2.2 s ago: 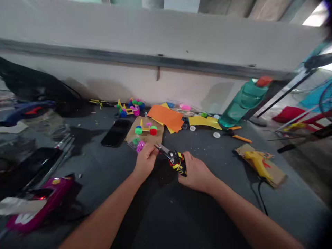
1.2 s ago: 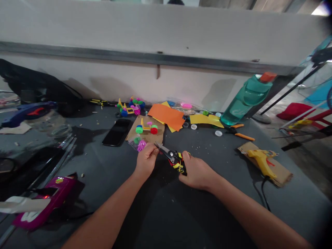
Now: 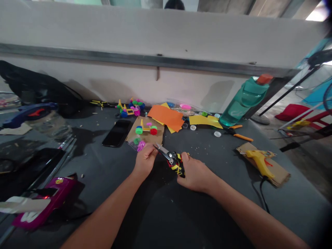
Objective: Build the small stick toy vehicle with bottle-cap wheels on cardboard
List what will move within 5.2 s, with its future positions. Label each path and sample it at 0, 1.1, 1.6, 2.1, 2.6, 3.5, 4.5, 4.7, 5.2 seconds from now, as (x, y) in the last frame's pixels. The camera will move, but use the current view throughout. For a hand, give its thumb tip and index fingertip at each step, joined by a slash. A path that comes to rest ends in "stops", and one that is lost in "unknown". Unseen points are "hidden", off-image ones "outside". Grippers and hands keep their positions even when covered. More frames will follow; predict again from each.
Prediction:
yellow and black snips: (175, 160) (189, 150) (196, 148) stops
thin wooden stick: (157, 147) (146, 148) (148, 152) (159, 154) (159, 158) (160, 162) (160, 149) stops
left hand: (158, 149)/(160, 153) (147, 140)/(149, 144) (148, 142)/(152, 145) (162, 148)/(162, 149) (163, 149)/(164, 150) (165, 151)/(166, 153) (160, 150)/(160, 145) (161, 152)/(163, 149) (157, 146)/(157, 147)
right hand: (180, 175)/(182, 164) (186, 152)/(186, 143) (162, 149)/(160, 148) (164, 146)/(163, 144) (162, 146)/(163, 148) (163, 146)/(161, 148) (165, 147)/(162, 150) (164, 151)/(161, 155) (163, 151)/(161, 147)

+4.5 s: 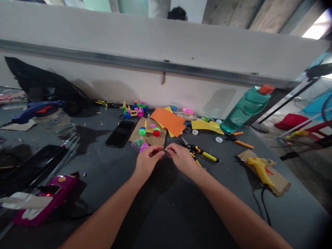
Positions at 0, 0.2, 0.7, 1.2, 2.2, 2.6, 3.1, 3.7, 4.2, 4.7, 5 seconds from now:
yellow and black snips: (199, 153) (199, 153) (199, 153) (199, 153) (199, 153) (193, 159) (199, 156) (175, 168) stops
thin wooden stick: (164, 151) (165, 153) (164, 151) (163, 152) (164, 152) (167, 144) (163, 141) stops
left hand: (164, 153)/(164, 148) (164, 154)/(166, 152) (161, 149)/(160, 149) (163, 150)/(162, 151) (165, 151)/(165, 157) (158, 147)/(160, 150) (155, 144)/(158, 148) (152, 143)/(156, 146) (154, 145)/(157, 148) stops
right hand: (168, 150)/(165, 152) (167, 154)/(164, 157) (166, 153)/(164, 150) (167, 153)/(164, 151) (168, 155)/(164, 153) (183, 148)/(184, 138) (203, 165)/(202, 155) (179, 182)/(173, 173) stops

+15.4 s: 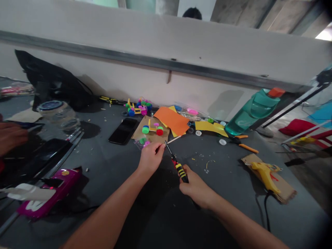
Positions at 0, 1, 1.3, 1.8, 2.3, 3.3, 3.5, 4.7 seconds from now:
left hand: (164, 145)/(164, 152) (166, 149)/(167, 152) (167, 149)/(168, 153) stops
right hand: (183, 187)/(182, 177) (184, 182)/(178, 174) (184, 183)/(180, 175) (183, 181)/(180, 175) (183, 181)/(181, 175) (183, 179)/(179, 174) (183, 177)/(179, 174) (185, 174)/(178, 174)

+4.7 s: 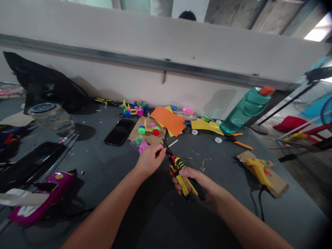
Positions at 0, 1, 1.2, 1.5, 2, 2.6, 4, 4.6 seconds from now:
yellow and black snips: (179, 168) (179, 167) (183, 163) (188, 157) (193, 155) (183, 158) (179, 159) (179, 159)
thin wooden stick: (171, 145) (169, 151) (164, 145) (160, 144) (163, 148) (165, 146) (164, 151) (164, 152)
left hand: (164, 150)/(161, 157) (167, 150)/(165, 157) (162, 144)/(164, 153) (159, 141)/(161, 153) (162, 148)/(164, 151) (167, 148)/(166, 150) (167, 151)/(167, 153) (167, 151)/(167, 153)
right hand: (180, 173)/(174, 173) (177, 179)/(177, 172) (181, 173)/(179, 168) (187, 167)/(192, 160) (195, 164)/(195, 155) (186, 166)/(186, 157) (183, 168)/(184, 157) (183, 168)/(184, 157)

